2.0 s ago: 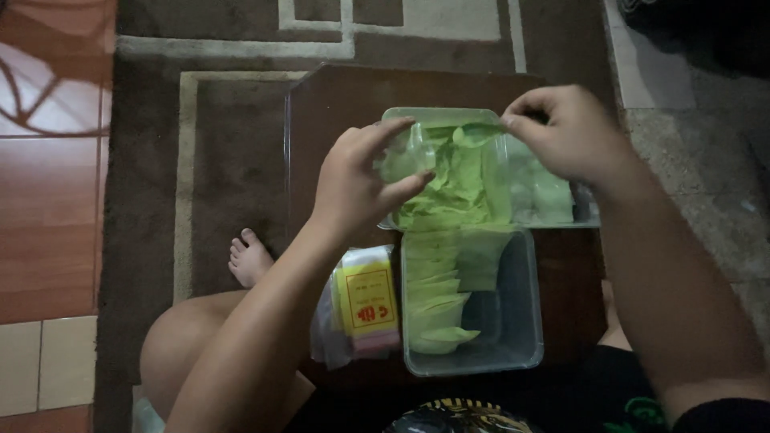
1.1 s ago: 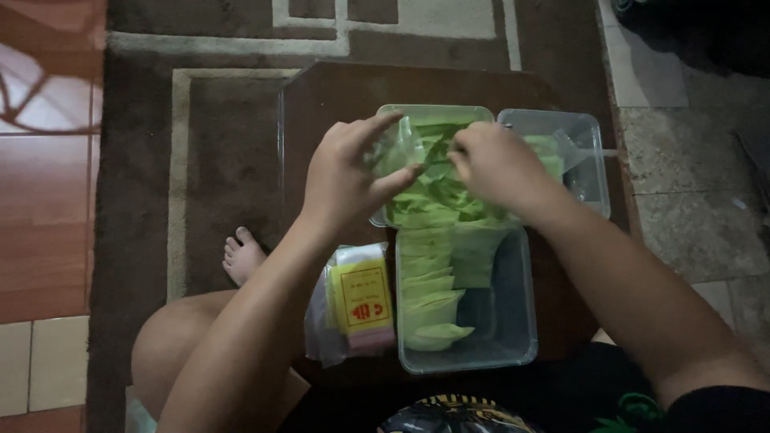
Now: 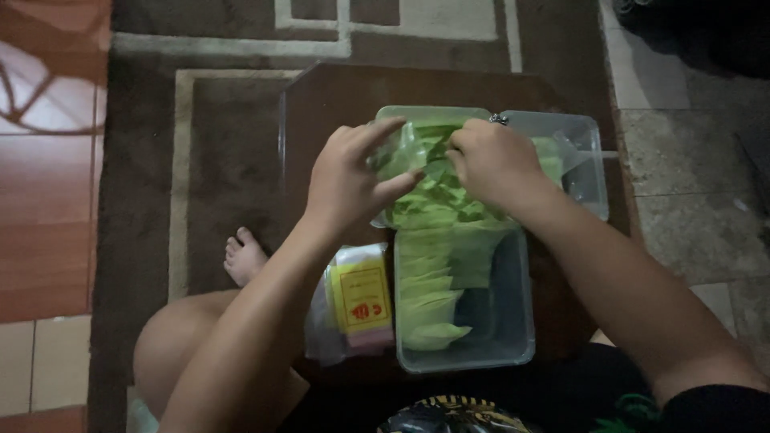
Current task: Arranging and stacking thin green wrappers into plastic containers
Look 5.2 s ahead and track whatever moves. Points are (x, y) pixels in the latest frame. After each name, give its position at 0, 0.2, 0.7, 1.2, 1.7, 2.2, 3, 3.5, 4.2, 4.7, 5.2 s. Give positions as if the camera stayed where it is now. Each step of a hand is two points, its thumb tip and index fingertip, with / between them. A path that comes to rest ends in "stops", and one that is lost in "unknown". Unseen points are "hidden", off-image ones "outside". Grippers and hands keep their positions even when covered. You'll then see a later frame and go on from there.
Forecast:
dark green plastic spoon: (443, 160) (462, 133) (436, 140) (446, 171) (462, 136) (463, 134) hidden hidden (473, 163) stops
small clear zip bag of green powder: (398, 152) (395, 155) (399, 160) (400, 155) (403, 160) (388, 145) (451, 182) (484, 189) (537, 378) (450, 376) (434, 376)
left hand: (414, 180)/(403, 125) (415, 181)/(403, 127) (415, 188)/(412, 133) (416, 179)/(407, 128) (415, 186)/(410, 134) (415, 162)/(395, 115) (465, 217)/(462, 154) (479, 213)/(465, 173) (440, 248)/(422, 238) (428, 226)/(412, 211) (437, 240)/(422, 221)
right hand: (454, 151)/(457, 155) (478, 134)/(479, 131) (446, 142)/(447, 137) (457, 162)/(462, 164) (479, 129)/(476, 127) (482, 130)/(488, 130) (433, 246)/(438, 148) (457, 210)/(445, 167) (529, 376)/(513, 342) (457, 361)/(452, 357) (457, 361)/(429, 349)

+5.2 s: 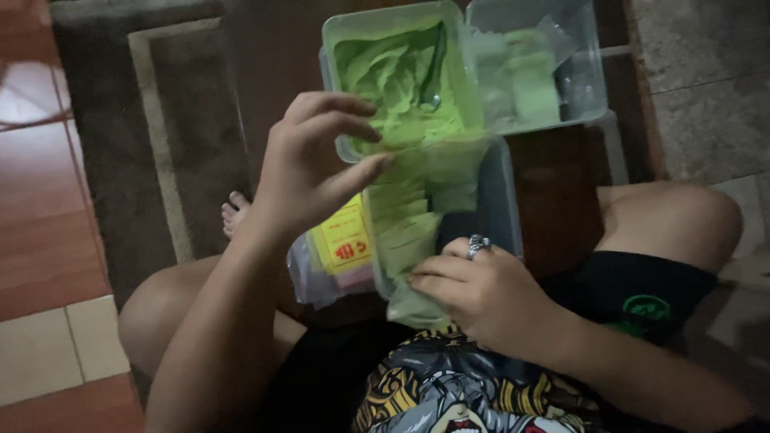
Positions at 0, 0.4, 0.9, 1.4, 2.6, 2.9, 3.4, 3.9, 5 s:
small clear zip bag of green powder: (419, 304) (410, 280) (410, 257) stops
left hand: (393, 159)/(375, 141) (425, 294)/(400, 272) (443, 325)/(421, 239) (429, 225)/(433, 216) (447, 252)/(453, 240) (441, 250)/(451, 225) (443, 254)/(441, 251) (436, 262)/(418, 261) (451, 275)/(423, 245)
right hand: (442, 288)/(412, 280) (443, 286)/(446, 257) (474, 160)/(483, 132) (505, 129)/(486, 120) (486, 179)/(464, 166) (488, 176)/(464, 166) (474, 179)/(460, 164) (476, 172)/(461, 162) (491, 149)/(472, 149)

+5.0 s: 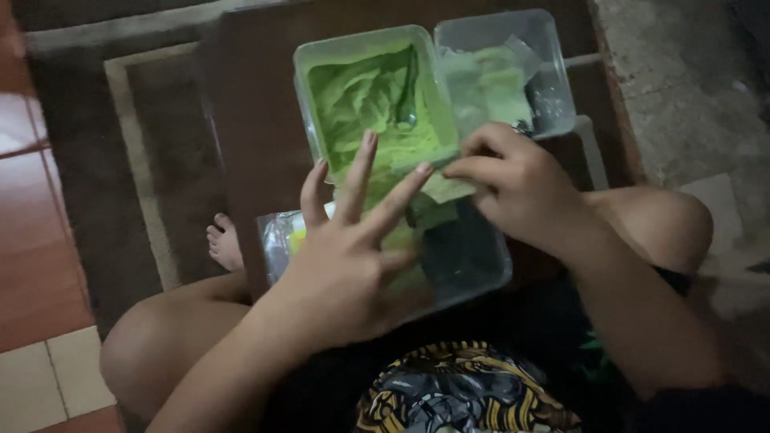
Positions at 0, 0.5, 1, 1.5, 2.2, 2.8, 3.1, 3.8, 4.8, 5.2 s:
dark green plastic spoon: (408, 90) (408, 90) (408, 90) (408, 90) (408, 90) (408, 90) (408, 90) (408, 90) (392, 79) (384, 72)
small clear zip bag of green powder: hidden hidden hidden (449, 290) (471, 214) (443, 180) (435, 182) (405, 144) (291, 90) (299, 93)
bunch of flat green-tinted zip bags: (444, 192) (462, 241) (466, 274) stops
left hand: (432, 295)/(403, 267) (435, 292)/(459, 218) (478, 308)/(480, 245) (468, 268)/(484, 254) (495, 227)/(483, 194) (473, 195)/(478, 155) (463, 215)/(456, 127) (431, 173)/(404, 89) (325, 111)/(288, 30) (331, 110)/(292, 47)
right hand: (466, 168)/(448, 169) (493, 242)/(473, 243) (498, 281)/(499, 285) (504, 336)/(511, 277) (487, 219)/(481, 212) (460, 206)/(471, 174) (463, 208)/(502, 183) (434, 142)/(448, 126) (416, 50)/(409, 55) (398, 66)/(406, 68)

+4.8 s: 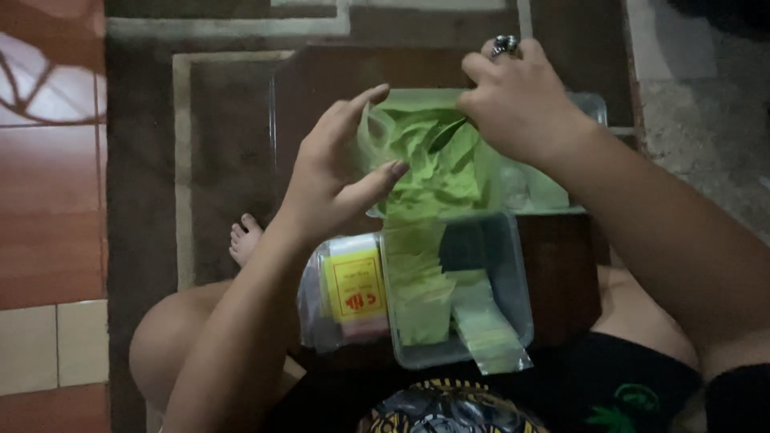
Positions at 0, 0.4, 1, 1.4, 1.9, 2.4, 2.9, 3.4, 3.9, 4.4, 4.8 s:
dark green plastic spoon: (451, 131) (444, 123) (467, 111) (439, 128) (449, 147) (467, 118) (445, 124) (442, 157) (468, 127) (454, 112) (457, 147)
small clear zip bag of green powder: (375, 138) (378, 139) (396, 142) (402, 152) (393, 141) (396, 142) (395, 145) (400, 143) (400, 148) (396, 140) (396, 141)
left hand: (402, 162)/(386, 89) (402, 158)/(381, 100) (422, 163)/(401, 100) (425, 169)/(409, 107) (417, 160)/(400, 95) (417, 167)/(403, 101) (417, 164)/(405, 103) (410, 160)/(405, 103) (417, 168)/(405, 107) (411, 161)/(398, 101) (410, 158)/(406, 103)
right hand: (478, 110)/(470, 112) (458, 120)/(464, 122) (492, 108)/(489, 116) (456, 119)/(469, 118) (467, 130)/(476, 134) (494, 108)/(493, 108) (474, 115)/(475, 118) (465, 153)/(464, 160) (492, 115)/(494, 116) (493, 112)/(496, 115) (471, 142)/(475, 144)

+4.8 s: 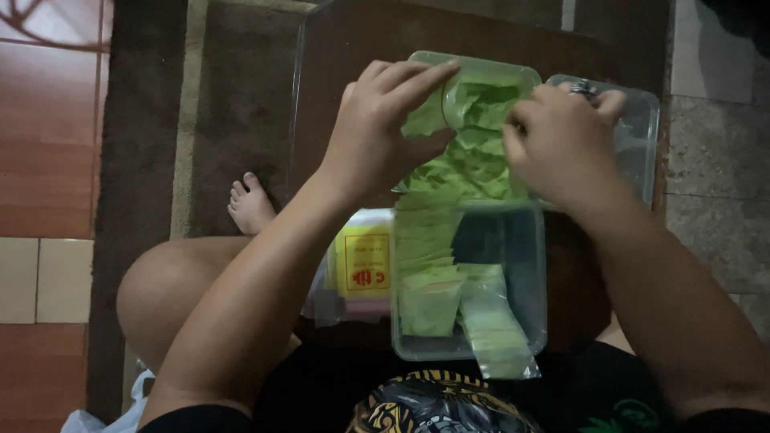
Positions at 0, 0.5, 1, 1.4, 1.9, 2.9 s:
dark green plastic spoon: (493, 130) (502, 121) (525, 106) (500, 114) (512, 98) (501, 146)
small clear zip bag of green powder: (434, 111) (441, 108) (451, 114) (449, 114) (447, 116) (437, 110)
clear plastic container with a row of green bags: (468, 280) (468, 280) (468, 280) (468, 280) (468, 280) (451, 283)
left hand: (445, 133)/(455, 68) (455, 133)/(449, 68) (461, 137)/(458, 73) (458, 141)/(460, 76) (459, 139)/(463, 81) (451, 126)/(451, 65)
right hand: (509, 126)/(513, 129) (528, 124)/(527, 126) (557, 105)/(557, 108) (518, 114)/(516, 122) (531, 98)/(533, 103) (514, 253)/(521, 210)

